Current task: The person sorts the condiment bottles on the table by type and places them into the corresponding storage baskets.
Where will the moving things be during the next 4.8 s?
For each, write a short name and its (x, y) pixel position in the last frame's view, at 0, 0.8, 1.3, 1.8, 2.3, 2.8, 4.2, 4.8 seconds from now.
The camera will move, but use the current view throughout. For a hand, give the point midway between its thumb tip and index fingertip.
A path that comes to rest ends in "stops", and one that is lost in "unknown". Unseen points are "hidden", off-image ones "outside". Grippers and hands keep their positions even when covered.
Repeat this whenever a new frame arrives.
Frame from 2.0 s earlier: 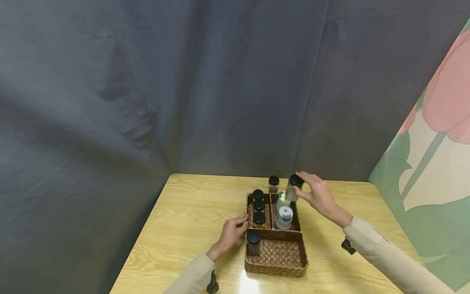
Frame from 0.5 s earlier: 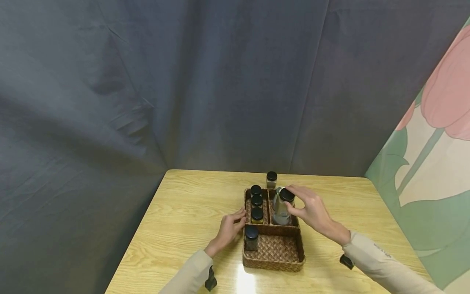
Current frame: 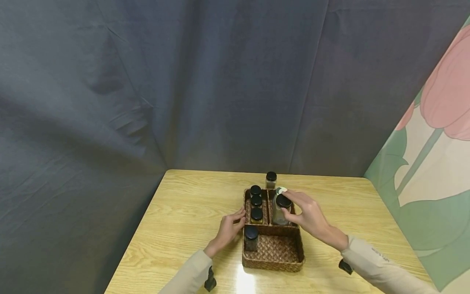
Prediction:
black-lidded glass spice jar: (281, 210) (276, 219) (273, 227) (270, 235) (269, 238) stops
right hand: (287, 200) (281, 210) (278, 220) (276, 227) (275, 231) (274, 232) (273, 230) (276, 225)

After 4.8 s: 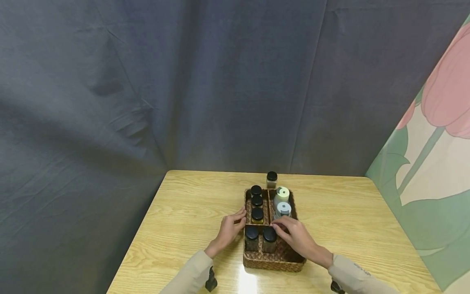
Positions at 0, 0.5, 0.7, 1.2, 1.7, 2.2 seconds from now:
right hand: (277, 225) (281, 215) (282, 214) (282, 208) (284, 197) (282, 193)

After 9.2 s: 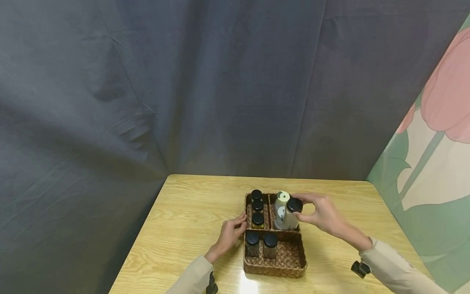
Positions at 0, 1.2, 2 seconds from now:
black-lidded glass spice jar: (292, 213) (289, 242) (287, 249)
right hand: (299, 204) (293, 235) (292, 242)

